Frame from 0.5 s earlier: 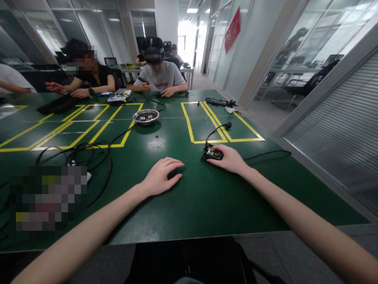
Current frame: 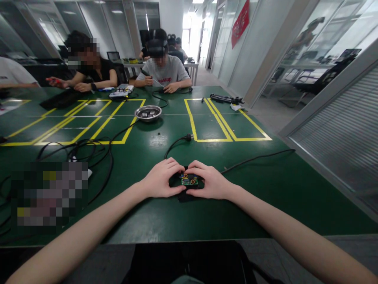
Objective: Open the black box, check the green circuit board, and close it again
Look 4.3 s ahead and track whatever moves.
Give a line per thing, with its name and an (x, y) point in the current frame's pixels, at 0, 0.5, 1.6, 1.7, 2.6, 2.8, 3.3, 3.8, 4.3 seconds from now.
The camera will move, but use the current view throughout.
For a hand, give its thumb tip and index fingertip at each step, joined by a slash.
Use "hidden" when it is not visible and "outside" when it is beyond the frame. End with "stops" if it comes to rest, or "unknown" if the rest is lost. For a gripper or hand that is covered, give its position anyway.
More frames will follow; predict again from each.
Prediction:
black box lid: (185, 170) (186, 165) (185, 160) stops
black box base: (188, 196) (189, 191) (188, 184) (188, 184) (188, 184) (188, 184) (188, 186) (187, 181) (186, 176)
green circuit board with power cord: (189, 181) (190, 177) (186, 170) (186, 170) (188, 180) (188, 180) (188, 181) (186, 176) (185, 172)
left hand: (185, 187)/(185, 176) (185, 183)/(185, 174) (178, 169)/(178, 169) (177, 167)/(177, 168) (176, 168)/(165, 177) (177, 169)/(167, 179) (177, 172)/(169, 180) (176, 168)/(169, 175) (175, 162)/(170, 167)
right hand: (187, 192)/(183, 177) (189, 183)/(184, 176) (188, 173)/(187, 161) (192, 168)/(192, 162) (200, 173)/(203, 178) (199, 174)/(203, 179) (199, 175)/(205, 180) (195, 165)/(197, 168) (196, 161)/(195, 159)

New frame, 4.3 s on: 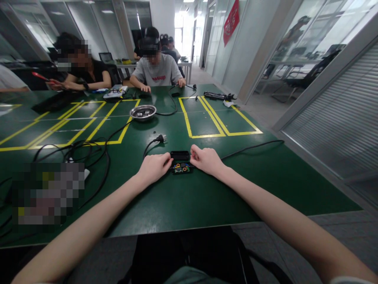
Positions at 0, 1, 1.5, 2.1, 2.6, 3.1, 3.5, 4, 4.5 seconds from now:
black box lid: (180, 155) (180, 157) (180, 159) (181, 162) (182, 166) (183, 166) (181, 166) (182, 166) (178, 163)
left hand: (171, 159)/(167, 164) (172, 160)/(171, 156) (172, 161)/(171, 158) (170, 160)/(171, 159) (174, 164)/(174, 162) (175, 175)/(175, 167) (179, 172)/(181, 163) (181, 172)/(180, 163) (183, 166)/(181, 169)
right hand: (191, 157)/(190, 155) (188, 158)/(185, 153) (189, 156)/(187, 155) (190, 162)/(188, 160) (193, 172)/(187, 167) (191, 176)/(187, 169) (185, 172)/(179, 164) (183, 172)/(180, 164) (189, 167)/(181, 166)

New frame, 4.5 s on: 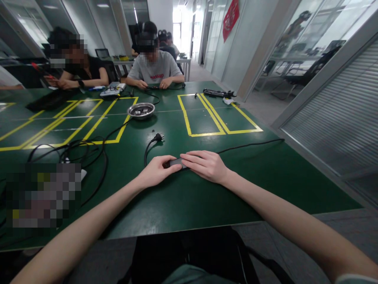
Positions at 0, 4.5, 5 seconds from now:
black box lid: (178, 163) (232, 131) (185, 167)
black box base: (180, 167) (227, 138) (191, 190)
green circuit board with power cord: hidden (235, 135) (191, 177)
left hand: (183, 166)/(180, 168) (178, 172)/(182, 164) (180, 178)/(181, 174)
right hand: (189, 167)/(181, 165) (222, 142)/(227, 135) (192, 191)/(183, 174)

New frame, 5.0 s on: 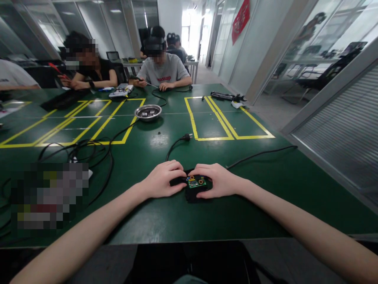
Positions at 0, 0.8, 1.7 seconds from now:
black box lid: (190, 172) (187, 160) (187, 157)
black box base: (197, 197) (194, 187) (194, 187)
green circuit board with power cord: (197, 182) (193, 173) (190, 169)
left hand: (185, 183)/(186, 179) (183, 173)/(184, 169) (181, 169)/(181, 166)
right hand: (197, 197)/(188, 179) (195, 184)/(191, 166) (191, 175)/(190, 161)

